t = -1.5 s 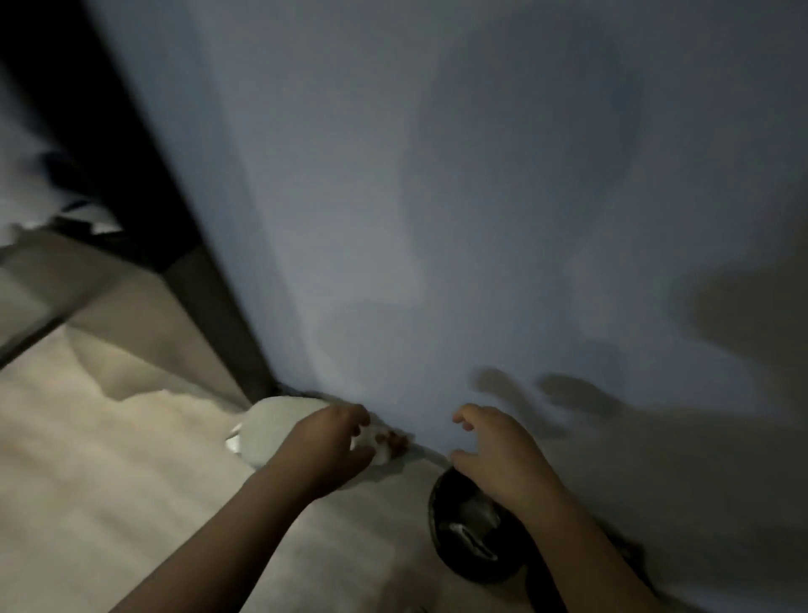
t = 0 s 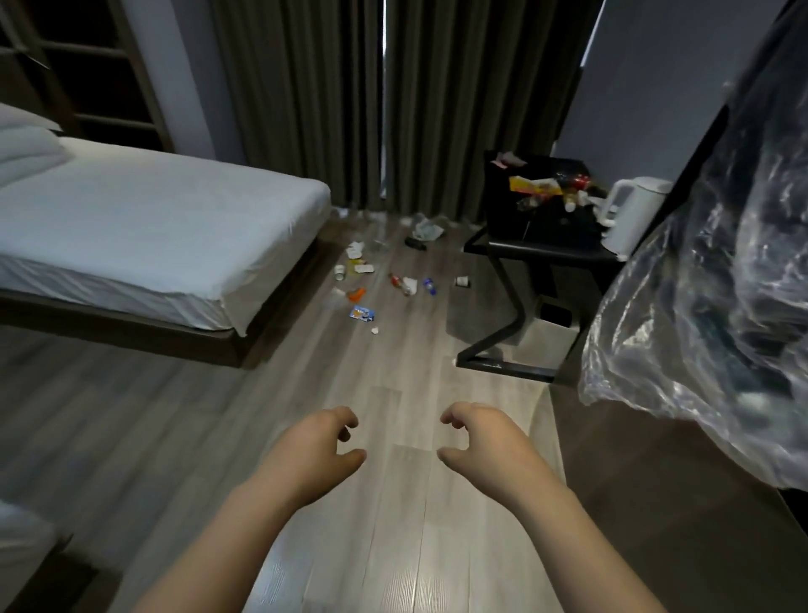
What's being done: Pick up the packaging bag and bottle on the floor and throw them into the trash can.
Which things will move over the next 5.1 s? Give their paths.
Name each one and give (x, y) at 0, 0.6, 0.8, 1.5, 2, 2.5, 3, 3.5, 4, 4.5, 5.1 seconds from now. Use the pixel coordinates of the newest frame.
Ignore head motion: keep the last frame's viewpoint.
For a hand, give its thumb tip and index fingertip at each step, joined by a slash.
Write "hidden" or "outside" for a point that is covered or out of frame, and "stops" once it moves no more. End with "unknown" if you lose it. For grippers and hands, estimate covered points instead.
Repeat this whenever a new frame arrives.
left hand: (367, 447)/(358, 417) (290, 285)/(289, 275) (288, 266)/(287, 260) (310, 205)/(307, 204) (294, 181)/(294, 180) (307, 173)/(307, 173) (338, 181)/(338, 180) (346, 229)/(347, 228) (357, 288)/(359, 287) (365, 311)/(370, 305) (372, 325)/(379, 323)
right hand: (439, 441)/(438, 409) (344, 289)/(348, 277) (341, 270)/(345, 261) (352, 209)/(354, 205) (332, 185)/(336, 182) (342, 179)/(345, 178) (372, 182)/(375, 181) (372, 230)/(377, 229) (375, 288)/(379, 287) (379, 310)/(382, 308) (386, 317)/(390, 315)

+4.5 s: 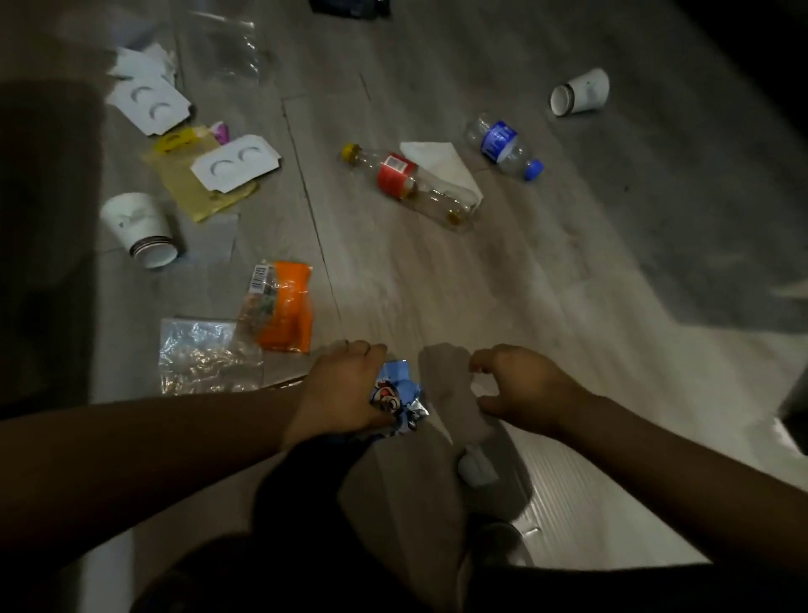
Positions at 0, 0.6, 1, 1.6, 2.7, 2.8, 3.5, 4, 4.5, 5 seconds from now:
blue snack packet: (395, 394) (395, 394) (395, 394) (395, 389) (272, 300) (276, 289) (273, 281) (232, 353) (247, 333) (240, 327)
orange snack wrapper: (279, 306) (279, 306) (279, 306) (279, 306) (279, 306) (279, 306) (287, 297) (231, 328) (250, 310) (250, 312)
clear plastic bag: (208, 358) (208, 358) (208, 358) (208, 358) (208, 358) (208, 358) (208, 358) (250, 346) (266, 329) (264, 327)
small white tissue scrap: (476, 468) (480, 471) (479, 469) (384, 406) (265, 312) (268, 298) (269, 292) hidden hidden hidden
red-label plastic bottle with yellow cap: (410, 185) (410, 185) (410, 185) (410, 185) (410, 185) (410, 185) (410, 185) (410, 185) (400, 179) (378, 195)
left hand: (399, 413)/(387, 353) (479, 481)/(484, 430) (486, 476)/(484, 443) (397, 434)/(385, 354) (290, 328)/(254, 279) (291, 310)/(250, 269) (297, 308)/(247, 259) (276, 378)/(200, 331) (279, 359)/(220, 314) (264, 347)/(220, 308)
right hand: (474, 395)/(463, 358) (527, 417)/(520, 383) (531, 417)/(523, 383) (470, 391)/(459, 356) (380, 359)/(368, 328) (386, 361)/(375, 330) (395, 361)/(387, 329) (389, 326)/(378, 297) (406, 239)/(408, 179) (385, 246)/(377, 182)

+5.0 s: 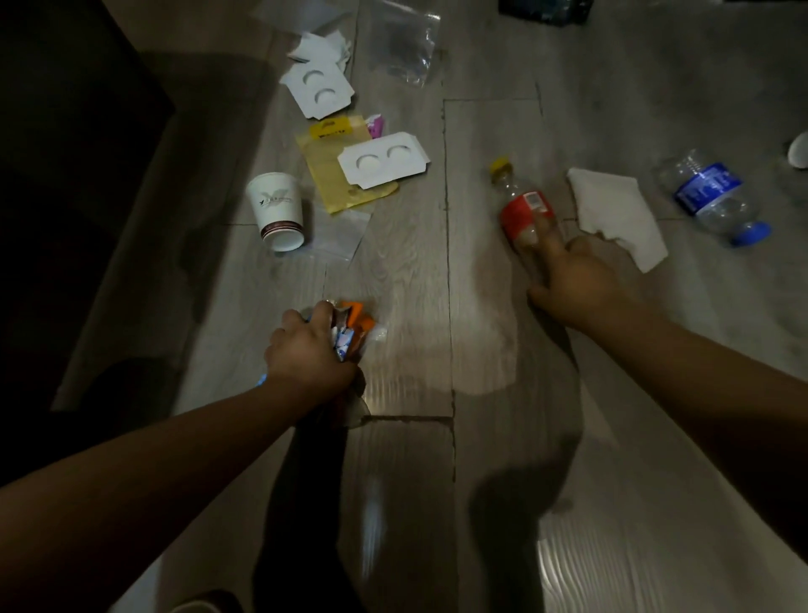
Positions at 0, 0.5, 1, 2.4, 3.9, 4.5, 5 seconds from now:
blue snack packet: (342, 336) (381, 219) hidden hidden hidden hidden hidden
orange snack wrapper: (357, 324) (403, 199) hidden hidden hidden hidden hidden
clear plastic bag: (369, 348) (425, 176) hidden hidden hidden hidden hidden
red-label plastic bottle with yellow cap: (530, 225) (539, 151) hidden hidden hidden hidden hidden
left hand: (361, 367)/(328, 312) (406, 233)/(384, 180) unknown
right hand: (526, 288)/(540, 211) (534, 220)/(579, 111) unknown

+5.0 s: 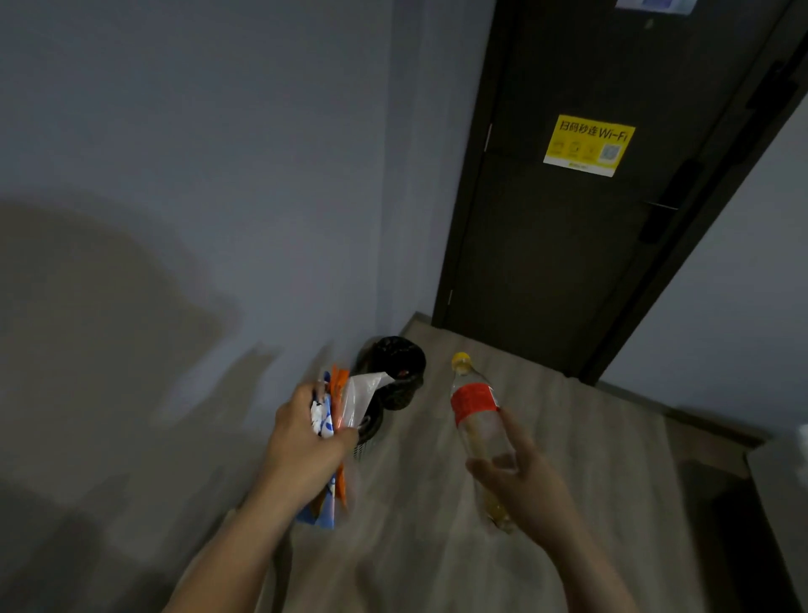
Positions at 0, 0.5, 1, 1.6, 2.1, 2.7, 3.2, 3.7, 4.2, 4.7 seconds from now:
blue snack packet: (323, 442) (360, 341) (359, 334) (344, 357) (347, 400) (361, 414) stops
orange snack wrapper: (338, 407) (360, 336) (358, 336) (346, 360) (348, 397) (341, 406) stops
clear plastic bag: (359, 401) (375, 330) (371, 331) (358, 358) (357, 394) (348, 397) stops
red-label plastic bottle with yellow cap: (481, 434) (471, 317) (452, 300) (421, 307) (412, 333) (413, 343) (395, 342) (395, 342) hidden hidden
left hand: (349, 432)/(334, 398) (384, 324)/(371, 313) (378, 315)/(367, 306) (359, 329)/(340, 327) (359, 370)/(339, 367) (366, 380)/(346, 378) (368, 374)/(356, 373) (375, 343)/(364, 343) (386, 304)/(371, 307) (364, 366)/(336, 375)
right hand: (469, 454)/(503, 399) (467, 333)/(481, 305) (446, 312)/(459, 295) (418, 317)/(427, 314) (411, 341)/(418, 338) (414, 352)/(421, 350) (408, 345)/(412, 343) (410, 327)/(410, 325) (407, 290)/(397, 288) (368, 328)/(348, 329)

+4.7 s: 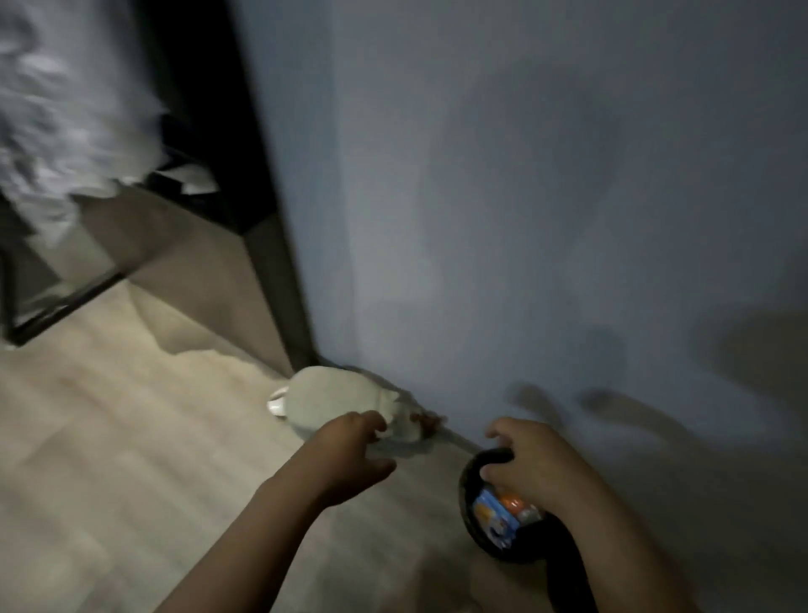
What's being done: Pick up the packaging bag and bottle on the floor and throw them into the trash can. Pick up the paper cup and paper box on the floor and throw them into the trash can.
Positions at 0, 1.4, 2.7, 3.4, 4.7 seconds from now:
left hand: (397, 458)/(390, 420) outside outside outside outside
right hand: (482, 466)/(481, 433) outside outside outside outside

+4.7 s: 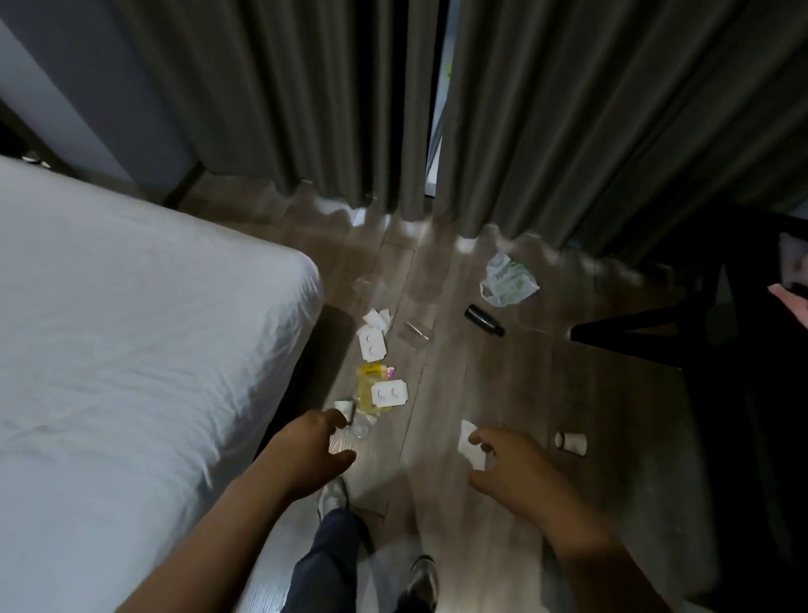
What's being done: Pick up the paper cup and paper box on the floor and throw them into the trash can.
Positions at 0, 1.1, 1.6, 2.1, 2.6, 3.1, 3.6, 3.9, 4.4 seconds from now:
white paper cup: (343, 411) (343, 411) (344, 412) (347, 406) (365, 390) stops
left hand: (356, 452)/(347, 422) (361, 407)/(348, 397) (351, 407)/(334, 388) (355, 406)/(342, 389) (376, 402)/(354, 371) stops
right hand: (467, 473)/(466, 436) (402, 415)/(402, 400) (389, 419)/(387, 411) (398, 424)/(393, 413) (401, 421)/(398, 413) (404, 418)/(401, 410) (406, 419)/(404, 410) (405, 414)/(403, 404) (404, 408)/(402, 395)

